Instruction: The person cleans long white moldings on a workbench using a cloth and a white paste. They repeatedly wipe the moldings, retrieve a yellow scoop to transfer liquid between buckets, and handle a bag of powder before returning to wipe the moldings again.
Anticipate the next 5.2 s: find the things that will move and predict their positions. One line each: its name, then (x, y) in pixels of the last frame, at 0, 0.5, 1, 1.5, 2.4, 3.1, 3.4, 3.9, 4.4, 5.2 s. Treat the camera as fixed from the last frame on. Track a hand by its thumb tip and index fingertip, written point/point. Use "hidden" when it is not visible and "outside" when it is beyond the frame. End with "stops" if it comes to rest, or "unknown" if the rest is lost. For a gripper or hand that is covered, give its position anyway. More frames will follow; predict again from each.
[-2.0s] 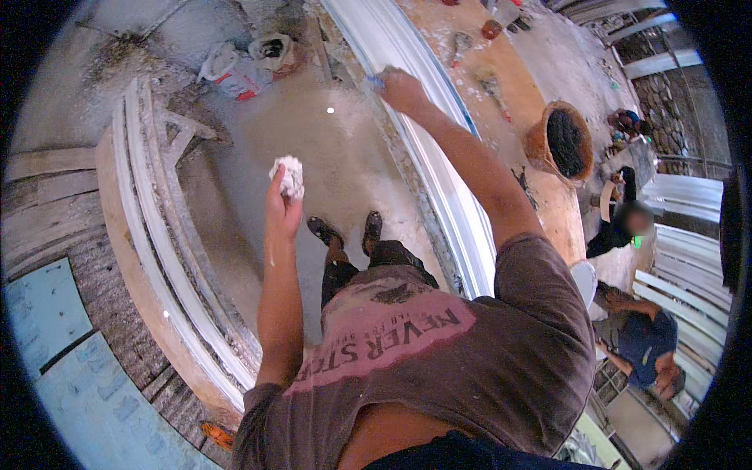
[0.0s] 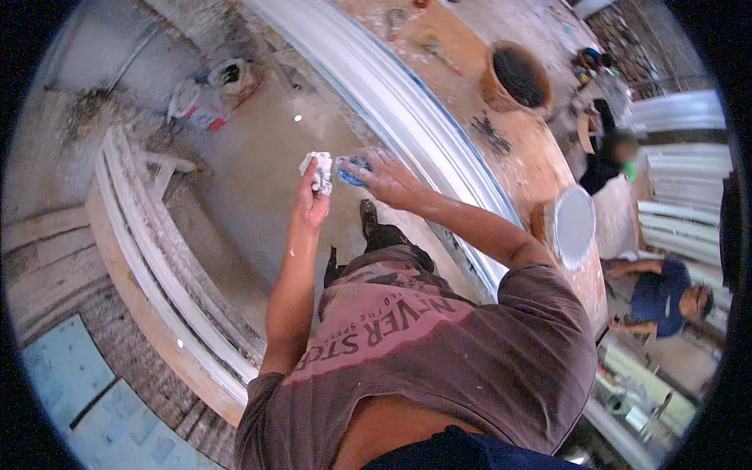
lump of white paste: (317, 172) (273, 189) (298, 207) (368, 228) (306, 229) (388, 291) (416, 323) (460, 344) (512, 360) (551, 362)
small blue scraper: (351, 170) (329, 94) (480, 267) (487, 280) (350, 109) (493, 285) (523, 337) (538, 371) (538, 390) (538, 386)
left hand: (311, 164)/(315, 159) (262, 182)/(267, 175) (288, 200)/(294, 192) (362, 213)/(370, 212) (294, 224)/(297, 213) (380, 287)/(383, 278) (412, 318)/(416, 309) (459, 343)/(462, 335) (515, 358)/(516, 352) (556, 362)/(557, 354)
right hand: (365, 179)/(342, 166) (332, 95)/(330, 90) (485, 273)/(474, 263) (491, 289)/(487, 278) (363, 116)/(360, 111) (500, 291)/(498, 286) (528, 340)/(526, 334) (542, 375)/(541, 369) (538, 393)/(539, 390) (535, 392)/(542, 387)

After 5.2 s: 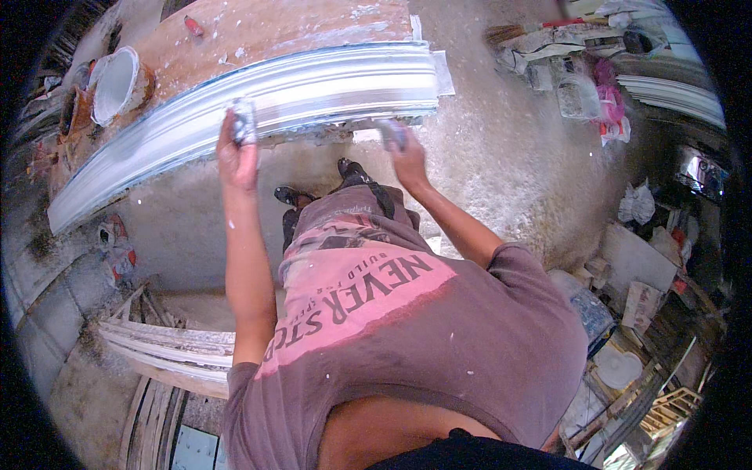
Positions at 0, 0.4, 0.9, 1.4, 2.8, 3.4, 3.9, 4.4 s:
lump of white paste: (242, 121) (178, 209) (135, 263) (111, 268) (66, 268) (67, 261) (88, 254) hidden
small blue scraper: (390, 133) (457, 121) (364, 109) (293, 117) (71, 238) (75, 237) (61, 165) (61, 165)
left hand: (228, 118)/(232, 107) (172, 210)/(173, 201) (129, 265)/(129, 257) (108, 272)/(108, 267) (63, 269)/(64, 264) (68, 261)/(66, 260) (85, 254)/(85, 251) (86, 250)/(88, 248)
right hand: (395, 143)/(400, 125) (440, 124)/(452, 121) (317, 123)/(331, 118) (230, 135)/(245, 134) (59, 254)/(55, 253) (61, 250)/(59, 251) (50, 208)/(43, 205) (73, 232)/(69, 226)

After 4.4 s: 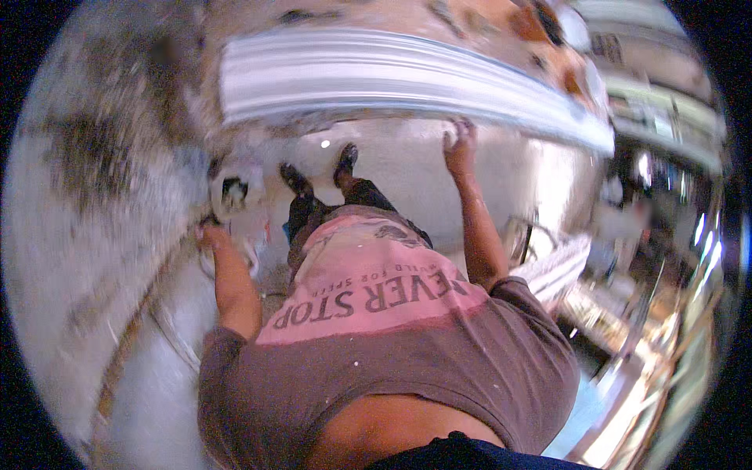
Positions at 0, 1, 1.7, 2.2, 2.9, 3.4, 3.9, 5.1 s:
left hand: (215, 212)/(216, 210) (410, 144)/(397, 144) (557, 182)/(551, 180) (563, 161)/(559, 159) (579, 172)/(575, 168) (598, 194)/(596, 193) (601, 191)/(599, 191) (626, 246)/(623, 246)
right hand: (449, 135)/(452, 119) (467, 238)/(468, 237) (464, 243)/(462, 242) (517, 227)/(513, 228) (577, 225)/(575, 225) (564, 233)/(562, 233) (591, 241)/(589, 241) (600, 261)/(598, 259)

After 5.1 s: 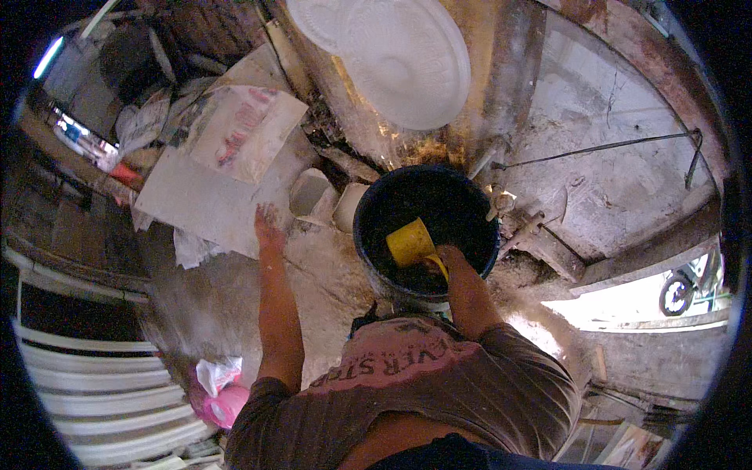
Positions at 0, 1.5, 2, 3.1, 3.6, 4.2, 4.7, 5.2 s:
yellow plastic scoop: (411, 243) (497, 109) (407, 193) (430, 172) stops
left hand: (260, 209)/(266, 202) (475, 155)/(473, 157) (452, 191)/(450, 194) (461, 217)/(457, 218) (457, 203)/(453, 205) (452, 199)/(449, 201) (457, 202)/(455, 204) (455, 206)/(453, 209)
right hand: (430, 242)/(428, 248) (471, 177)/(483, 161) (426, 251)/(427, 239) (444, 211)/(444, 212) (442, 218)/(440, 220) (421, 199)/(415, 194) (441, 212)/(441, 208) (439, 228)/(442, 228)

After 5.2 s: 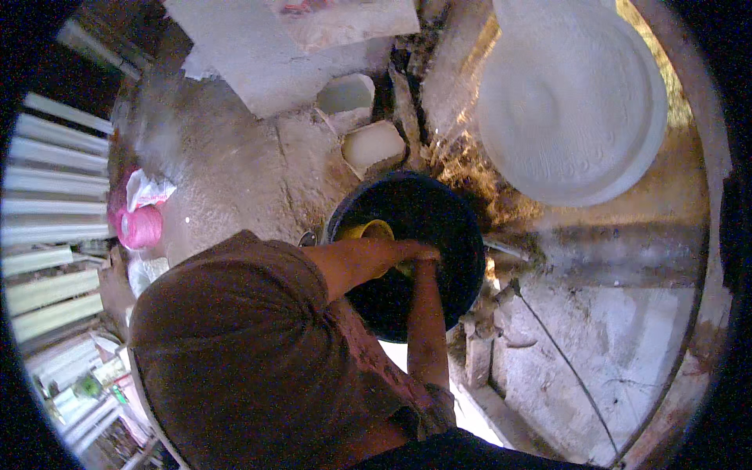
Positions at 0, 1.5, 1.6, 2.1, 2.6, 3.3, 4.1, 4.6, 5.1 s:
light grey cloth: hidden hidden hidden (84, 395) (84, 395) (77, 390) (90, 413) stops
white cigarette: hidden hidden hidden hidden hidden (129, 417) (94, 431) (84, 416) (84, 422)
left hand: (451, 254)/(447, 252) (230, 399)/(226, 396) (255, 417)/(249, 416) (297, 443)/(297, 442) (214, 438)/(215, 436) (124, 415)/(124, 413) (98, 409)/(98, 403) (95, 420)/(90, 412) (97, 413)/(93, 405)
right hand: (420, 245)/(423, 245) (216, 261)/(215, 252) (243, 285)/(243, 277) (180, 347)/(179, 342) (150, 414)/(147, 410) (95, 392)/(91, 385) (93, 432)/(93, 431) (76, 409)/(77, 413) (103, 420)/(96, 417)

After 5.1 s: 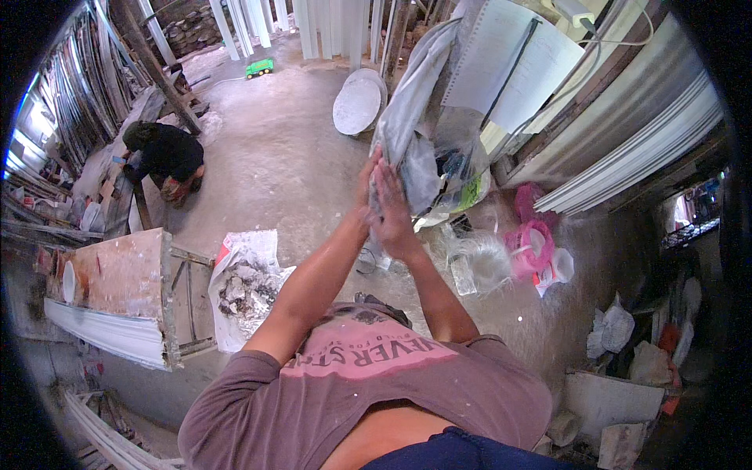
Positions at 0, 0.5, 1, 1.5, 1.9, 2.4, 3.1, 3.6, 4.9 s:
light grey cloth: (402, 147) (410, 171) (396, 146) (394, 131) (392, 123) (391, 129) hidden hidden hidden
white cigarette: (364, 72) (329, 47) (298, 28) hidden hidden hidden hidden (91, 353) hidden
left hand: (369, 150)/(393, 150) (386, 154)/(393, 167) (286, 36)/(292, 23) (411, 63)/(412, 49) (377, 124)/(382, 113) (227, 350)/(229, 339) (189, 446)/(188, 441) (200, 448)/(205, 447) (106, 385)/(109, 384)
right hand: (375, 203)/(384, 168) (405, 161)/(391, 150) (390, 168)/(365, 168) (392, 133)/(370, 136) (387, 121)/(368, 127) (320, 206)/(346, 192) (121, 346)/(119, 338) (90, 358)/(91, 352) (79, 291)/(81, 285)

